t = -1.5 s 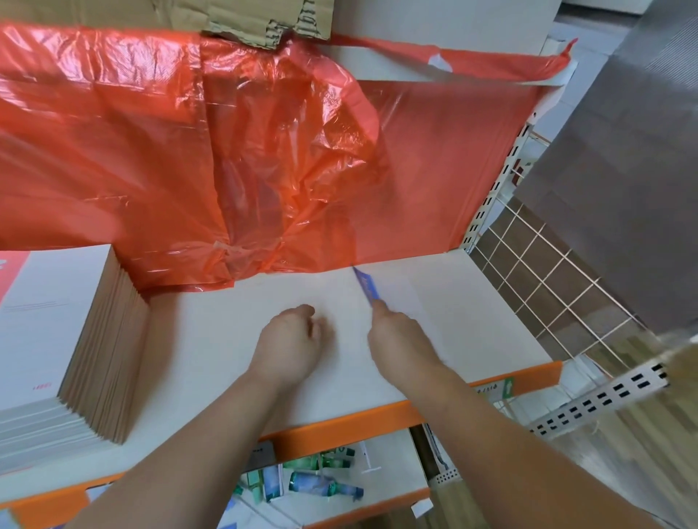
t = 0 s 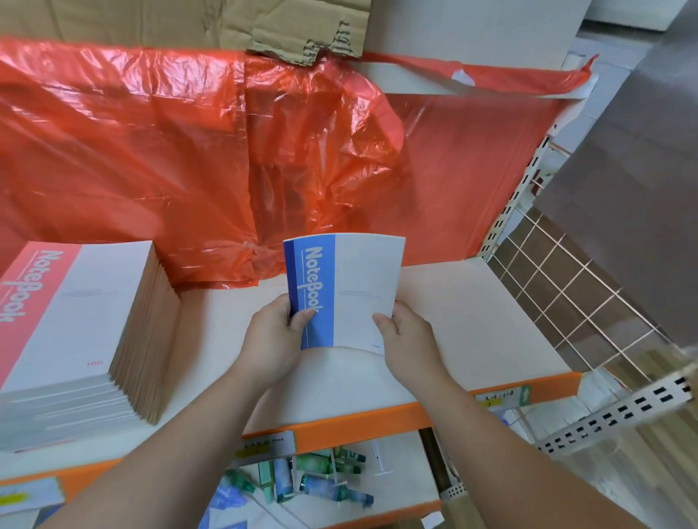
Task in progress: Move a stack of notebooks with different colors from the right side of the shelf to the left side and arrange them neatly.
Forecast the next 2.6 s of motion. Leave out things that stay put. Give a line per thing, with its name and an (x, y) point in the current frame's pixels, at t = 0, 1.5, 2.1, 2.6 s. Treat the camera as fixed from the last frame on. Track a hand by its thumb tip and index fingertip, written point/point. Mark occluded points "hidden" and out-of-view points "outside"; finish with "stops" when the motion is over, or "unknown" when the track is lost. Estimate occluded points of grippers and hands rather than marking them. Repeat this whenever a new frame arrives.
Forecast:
blue and white notebook: (344, 292) (64, 308) (54, 314) (43, 314)
left hand: (307, 305)/(313, 301) (4, 299)/outside outside outside
right hand: (380, 312)/(372, 318) (116, 305)/(132, 321) (110, 305)/(125, 326) (122, 299)/(121, 325)

